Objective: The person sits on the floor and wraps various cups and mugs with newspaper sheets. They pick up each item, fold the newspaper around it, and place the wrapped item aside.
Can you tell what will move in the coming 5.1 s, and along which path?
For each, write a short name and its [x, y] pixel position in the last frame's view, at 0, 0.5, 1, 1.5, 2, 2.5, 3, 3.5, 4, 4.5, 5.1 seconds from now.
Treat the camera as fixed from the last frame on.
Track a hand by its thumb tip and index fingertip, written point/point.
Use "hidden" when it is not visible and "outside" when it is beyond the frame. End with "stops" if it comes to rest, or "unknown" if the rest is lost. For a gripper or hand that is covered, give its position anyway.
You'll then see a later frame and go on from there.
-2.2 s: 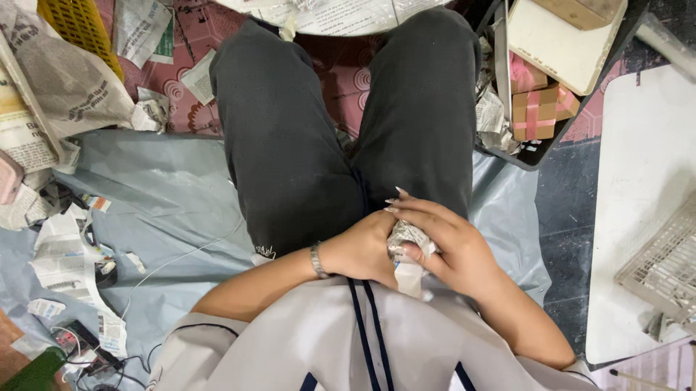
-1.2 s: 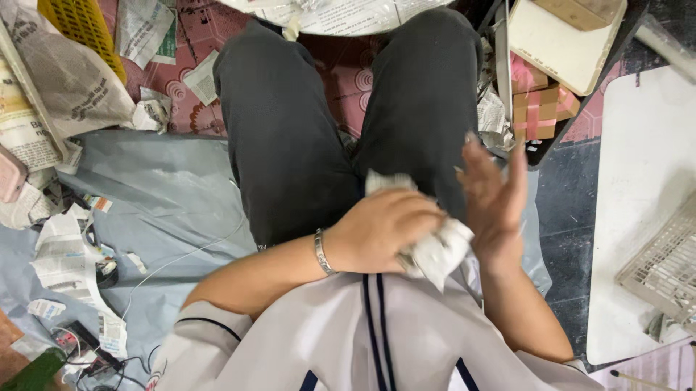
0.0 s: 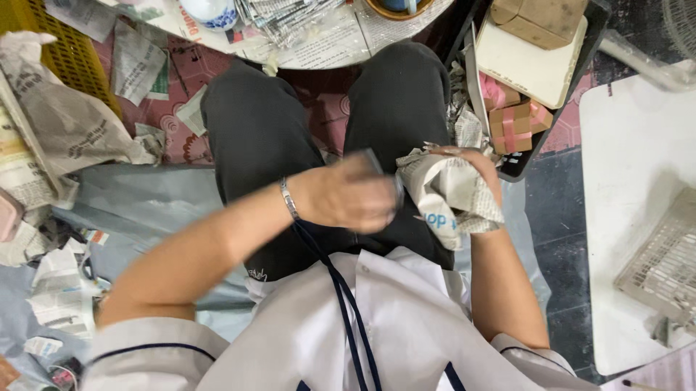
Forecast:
newspaper-wrapped cup: [448, 193] [439, 189] [433, 181] [435, 184] [440, 178] [441, 177] [438, 172] [437, 170] [441, 167] [429, 171] [419, 177]
left hand: [371, 217]/[388, 207] [431, 223]/[447, 141] [427, 213]/[443, 143] [429, 225]/[443, 142] [437, 212]/[445, 141] [440, 209]/[456, 147] [442, 185]/[448, 144] [444, 190]/[435, 143] [424, 163]/[430, 138] [411, 186]/[421, 137] [413, 194]/[413, 142]
right hand: [431, 197]/[451, 156] [426, 183]/[447, 150] [439, 211]/[458, 202] [438, 223]/[455, 200] [422, 207]/[437, 188] [412, 207]/[434, 199] [395, 198]/[432, 181] [421, 173]/[437, 142] [463, 143]/[460, 137] [461, 190]/[466, 136] [419, 182]/[433, 153]

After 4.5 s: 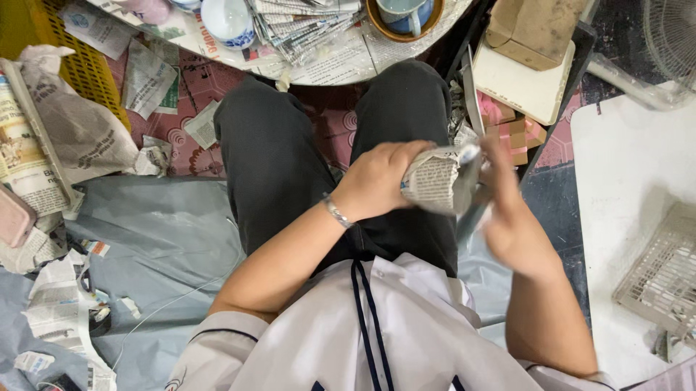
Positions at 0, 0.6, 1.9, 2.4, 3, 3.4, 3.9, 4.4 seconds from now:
newspaper-wrapped cup: [437, 180] [428, 185] [439, 178] [466, 173] [489, 162] [492, 167] [469, 165] [439, 208]
left hand: [419, 194]/[431, 148] [422, 202]/[423, 152] [421, 186]/[427, 149] [421, 197]/[407, 153] [436, 214]/[425, 213] [367, 153]/[354, 114] [407, 201]/[359, 140] [401, 255]/[411, 140]
right hand: [470, 198]/[474, 147] [429, 190]/[443, 163] [435, 191]/[465, 163] [492, 187]/[517, 159] [533, 183]/[512, 152] [542, 190]/[538, 156] [496, 187]/[533, 165] [442, 232]/[480, 198]

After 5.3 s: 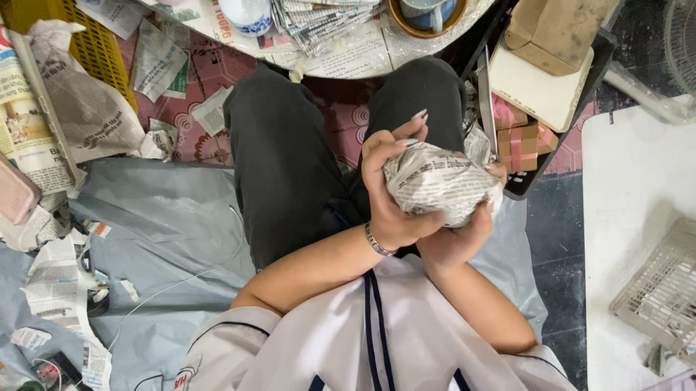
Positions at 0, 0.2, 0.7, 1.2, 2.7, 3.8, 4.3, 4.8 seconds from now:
newspaper-wrapped cup: [440, 185] [434, 186] [388, 167] [390, 247] [401, 223] [387, 273] [405, 126] outside
left hand: [443, 210]/[398, 142] [462, 224]/[423, 142] [379, 135]/[385, 126] [404, 273]/[399, 253] [403, 263]/[407, 194] [381, 296]/[382, 290] [290, 103]/[331, 92] [366, 17]/[396, 24]
right hand: [486, 206]/[482, 165] [481, 191]/[456, 156] [430, 230]/[498, 155] [385, 256]/[365, 215] [434, 258]/[436, 225] [378, 304]/[356, 273] [454, 120]/[452, 95] outside

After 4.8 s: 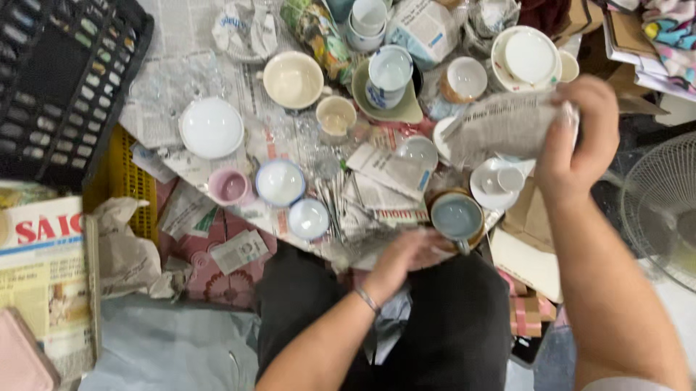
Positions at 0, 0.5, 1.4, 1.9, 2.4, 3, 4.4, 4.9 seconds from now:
newspaper-wrapped cup: [506, 128] [450, 164] [392, 200] [392, 200] [457, 139] [426, 12] hidden hidden
left hand: [419, 234]/[439, 233] [428, 202]/[398, 150] [340, 169]/[403, 177] [324, 192]/[372, 157] [344, 176]/[359, 138] [371, 172]/[387, 159] [323, 169]/[347, 159] [350, 170]/[359, 162]
right hand: [561, 116]/[559, 101] [510, 154]/[494, 138] [390, 251]/[414, 225] [412, 221]/[429, 161] [483, 152]/[495, 126] [431, 7]/outside [406, 191]/[412, 151] [415, 183]/[408, 160]

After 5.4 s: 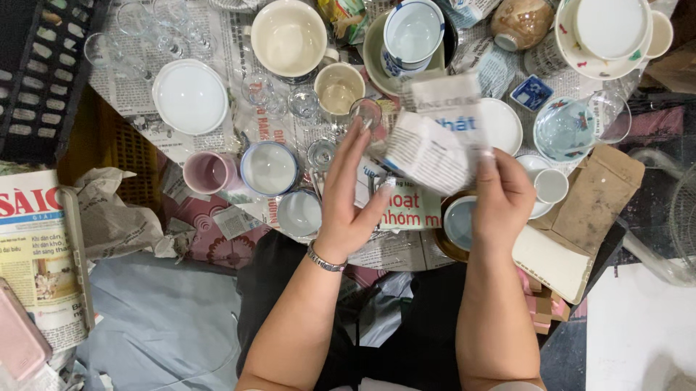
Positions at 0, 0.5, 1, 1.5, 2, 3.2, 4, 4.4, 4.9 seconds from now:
newspaper sheet with blue headline: [437, 133] [408, 153] [539, 108] [384, 165] [440, 149] [424, 205] [409, 163] [430, 173] [486, 354]
left hand: [386, 185]/[363, 132] [390, 175]/[388, 166] [368, 161]/[330, 123] [398, 176]/[396, 160] [371, 172]/[369, 153] [409, 196]/[398, 162] [348, 155]/[342, 149] [347, 157]/[350, 156] [424, 289]/[421, 271]
right hand: [480, 160]/[478, 149] [464, 159]/[465, 146] [556, 147]/[555, 126] [405, 206]/[423, 149] [491, 164]/[470, 154] [458, 161]/[474, 136] [475, 154]/[501, 142] [565, 156]/[589, 159] [627, 374]/[657, 377]

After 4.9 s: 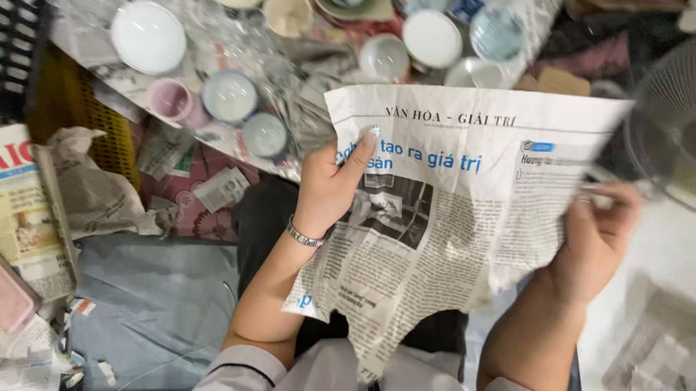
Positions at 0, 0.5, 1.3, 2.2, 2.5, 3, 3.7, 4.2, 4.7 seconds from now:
newspaper sheet with blue headline: [446, 206] [444, 272] [419, 264] [428, 254] [434, 249] [432, 248] [426, 239] [432, 242] [429, 251]
small cream cup: [288, 15] [288, 15] [288, 15] [288, 15] [288, 15] [288, 15] outside outside hidden
left hand: [372, 142]/[374, 141] [405, 238]/[391, 229] [444, 330]/[467, 284] [448, 343]/[465, 296] [453, 339]/[465, 296] [456, 337]/[461, 292] [469, 296]/[469, 286] [473, 301]/[476, 285] [453, 328]/[475, 279]
right hand: [582, 205]/[607, 196] [517, 258]/[515, 247] [484, 279]/[482, 244] [414, 67]/[410, 63] [416, 65]/[409, 63] [419, 58]/[416, 60] [297, 21]/[305, 2] [314, 5]/outside [401, 19]/[409, 16]

